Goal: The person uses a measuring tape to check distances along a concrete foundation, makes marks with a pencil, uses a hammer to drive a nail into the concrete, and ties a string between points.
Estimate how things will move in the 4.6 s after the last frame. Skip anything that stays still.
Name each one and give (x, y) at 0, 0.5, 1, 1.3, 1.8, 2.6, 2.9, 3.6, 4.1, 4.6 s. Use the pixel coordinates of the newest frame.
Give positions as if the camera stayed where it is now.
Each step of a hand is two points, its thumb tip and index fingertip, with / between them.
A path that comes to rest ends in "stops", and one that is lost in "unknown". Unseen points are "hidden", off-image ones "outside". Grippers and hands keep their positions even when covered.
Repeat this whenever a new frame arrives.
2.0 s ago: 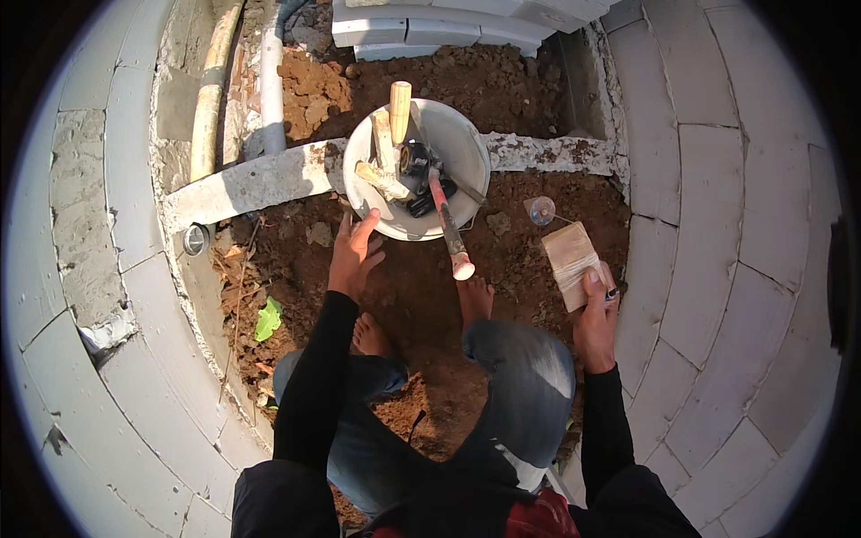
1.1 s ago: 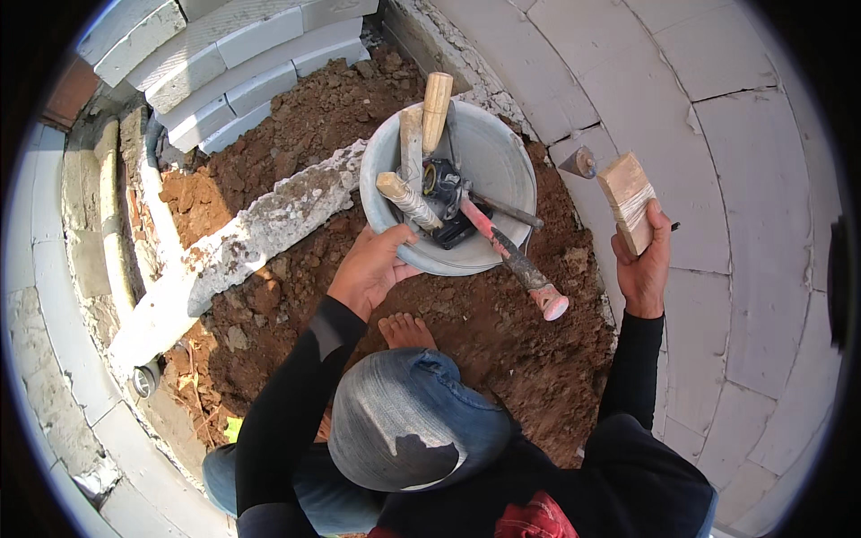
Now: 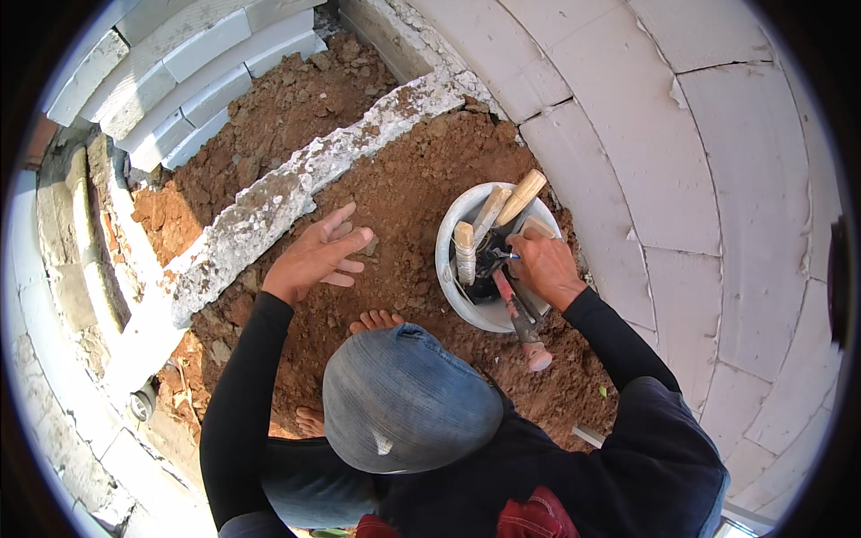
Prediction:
black and yellow tape measure: (492, 253) (486, 263) (534, 252) (370, 300) (248, 299) (161, 344) (169, 325) (156, 343) (164, 339) (166, 336)
blue pencil: (511, 256) (536, 243) (566, 228) (390, 266) (256, 265) (365, 160) (393, 138) hidden hidden (258, 213)
left hand: (368, 231)/(348, 209) (238, 281)/(231, 259) (291, 279)/(287, 252) (294, 277)/(332, 265) (248, 285)/(255, 285) (177, 323)/(171, 336) (180, 307)/(174, 313) (165, 322)/(161, 331) stops
right hand: (517, 262)/(515, 241) (506, 256)/(490, 247) (552, 259)/(525, 232) (390, 308)/(372, 267) (252, 288)/(258, 277) (408, 100)/(402, 113) (384, 131)/(383, 138) (414, 123)/(407, 137) (418, 126)/(410, 133) (248, 207)/(256, 220)

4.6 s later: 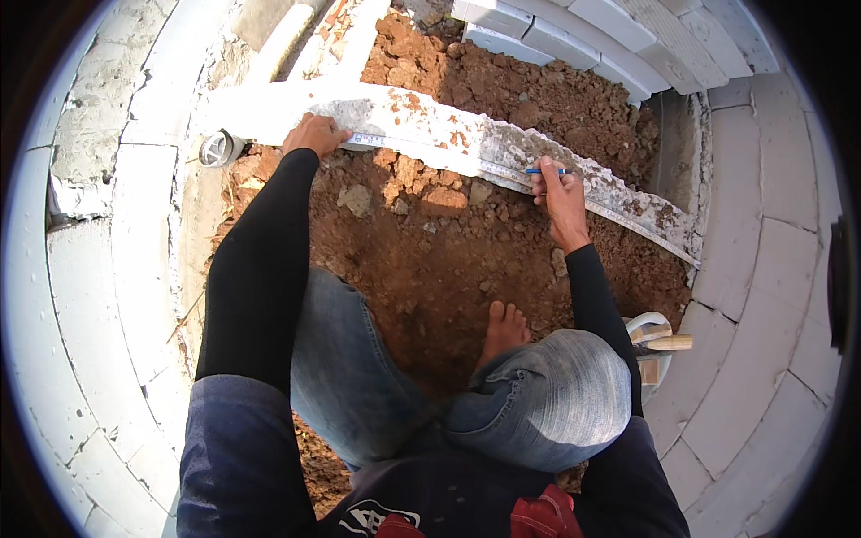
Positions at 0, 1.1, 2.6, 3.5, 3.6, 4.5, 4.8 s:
blue pencil: (546, 171) (469, 139) stops
right hand: (549, 159)/(535, 170) (466, 140)/(461, 142) stops

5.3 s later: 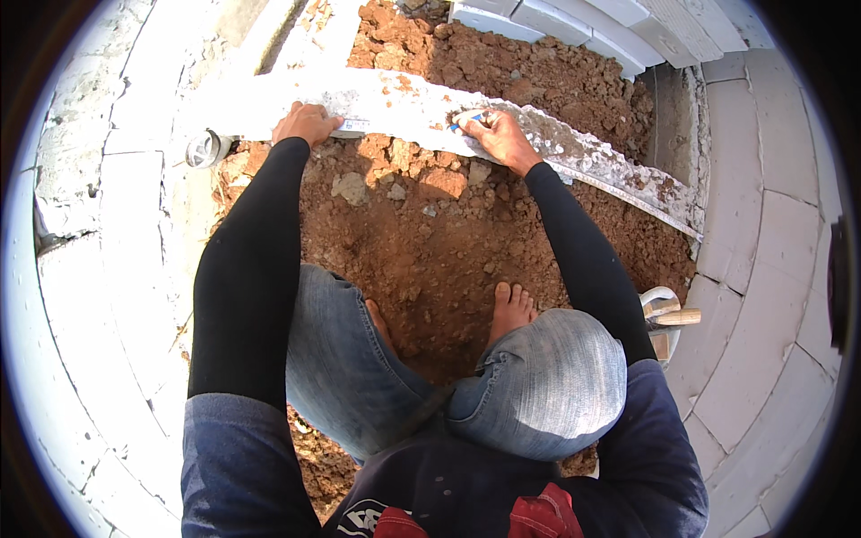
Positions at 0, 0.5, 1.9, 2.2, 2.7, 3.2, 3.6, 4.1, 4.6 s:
black and yellow tape measure: (318, 124) (318, 123) (318, 124) (320, 124) (321, 123) (344, 114) (319, 124) stops
blue pencil: (467, 121) hidden hidden hidden hidden hidden hidden (531, 274) (520, 281)
left hand: (342, 120)/(321, 118) (341, 120)/(321, 118) (340, 120)/(321, 120) (341, 120)/(321, 119) (343, 120)/(323, 120) (367, 112)/(348, 113) (342, 121)/(323, 120) stops
right hand: (463, 120)/(462, 125) (565, 170)/(553, 166) (502, 298)/(507, 287) (502, 300)/(506, 289) unknown

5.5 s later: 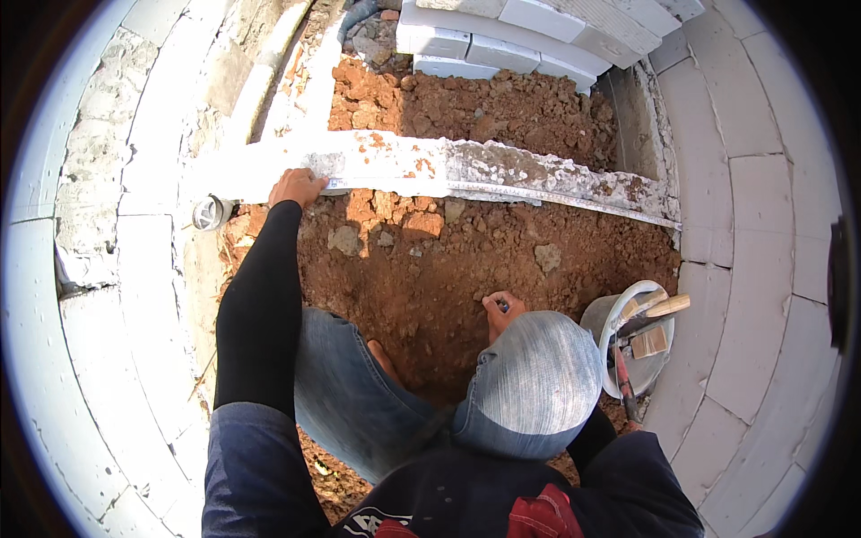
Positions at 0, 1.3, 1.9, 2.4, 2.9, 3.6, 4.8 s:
black and yellow tape measure: (305, 186) (298, 188) (295, 190) (302, 189) (304, 188) (299, 222) (659, 368)
blue pencil: (502, 305) (497, 306) (499, 306) (503, 306) (504, 306) (545, 234) (659, 359)
left hand: (325, 179)/(309, 184) (318, 182)/(302, 186) (315, 183)/(301, 188) (322, 184)/(309, 182) (324, 184)/(308, 181) (332, 214)/(309, 208) (464, 212)/(448, 195)
right hand: (488, 303)/(491, 305) (482, 299)/(485, 303) (484, 299)/(485, 305) (489, 299)/(491, 302) (493, 295)/(494, 299) (541, 220)/(527, 230) (652, 360)/(664, 355)

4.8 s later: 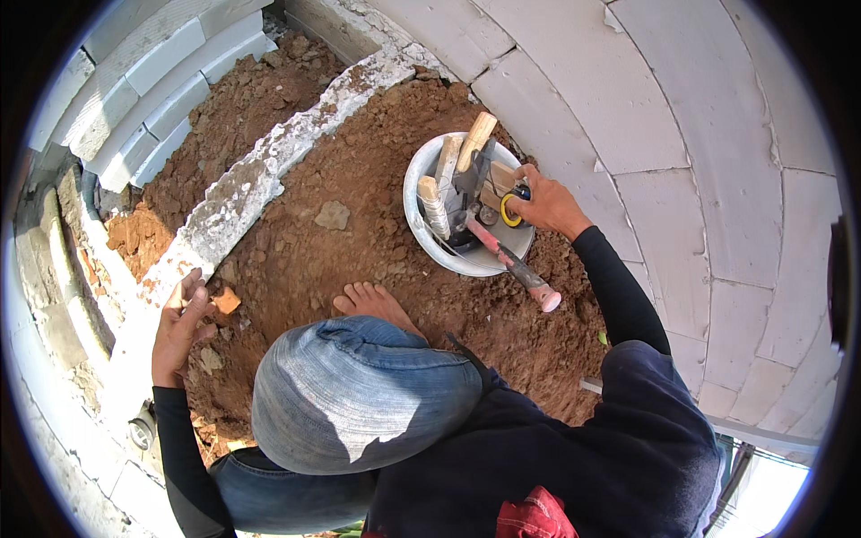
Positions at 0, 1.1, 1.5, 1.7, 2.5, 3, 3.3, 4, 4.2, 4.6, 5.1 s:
white plastic bucket: (470, 204) (476, 207) (459, 232) (442, 229) stops
black and yellow tape measure: (515, 206) (463, 215) stops
blue pencil: (519, 190) (463, 215) (455, 259) (439, 236) (509, 267) (462, 280) (459, 218) hidden hidden hidden hidden
red-handled hammer: (503, 254) (503, 254) (503, 254) (503, 254) (504, 271) (463, 290) (449, 285) stops
pointed trowel with wooden handle: (474, 148) (474, 148) (474, 148) (474, 148) (474, 148) (474, 148) (474, 148) (474, 148) (422, 203) (402, 197) (251, 148)
left hand: (204, 292)/(202, 278) (201, 300)/(201, 295) (299, 268)/(282, 219) (381, 268)/(367, 215) (402, 277)/(402, 251) (404, 293)/(406, 259) (404, 291)/(408, 256) (407, 199)/(394, 148) (421, 196)/(420, 154) (407, 197)/(401, 152) (157, 141)/(138, 122)
right hand: (512, 199)/(523, 180) (457, 229)/(463, 226) (453, 268)/(448, 258) (441, 251)/(441, 235) (507, 274)/(499, 255) (467, 278)/(461, 257) (450, 247)/(461, 242) (483, 237)/(482, 230) (489, 230)/(489, 227) (451, 233)/(458, 234) (434, 238)/(440, 240)

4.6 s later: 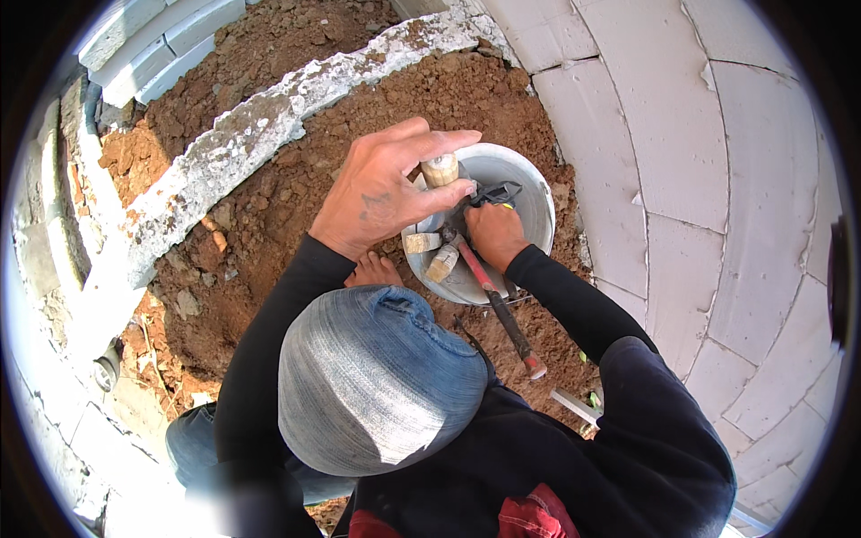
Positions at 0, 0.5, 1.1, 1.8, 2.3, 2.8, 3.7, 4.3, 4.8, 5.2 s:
red-handled hammer: (491, 295) (491, 295) (491, 295) (491, 295) (491, 295) (491, 295) (503, 261) (200, 235) (187, 229) (183, 228)
pointed trowel with wooden handle: (443, 178) (291, 87) (271, 117) (401, 163) (430, 202) stops
small metal nail: hidden hidden hidden (500, 205) (458, 167) (365, 135) (155, 194) (174, 207) stops
left hand: (462, 187)/(471, 136) (174, 48)/(157, 22) (202, 48)/(168, 23) (393, 136)/(373, 103) (440, 212)/(432, 175) (367, 140)/(367, 125) (155, 190)/(151, 191) (176, 209)/(171, 209) (178, 209)/(172, 210) (178, 214)/(179, 217)
right hand: (474, 222)/(480, 225) (455, 222)/(459, 225) (454, 217)/(463, 218) (500, 199)/(496, 201) (479, 175)/(470, 150) (477, 223)/(492, 210) (535, 247)/(531, 230) (259, 216)/(276, 229) (221, 223)/(250, 217) (216, 223)/(240, 207)

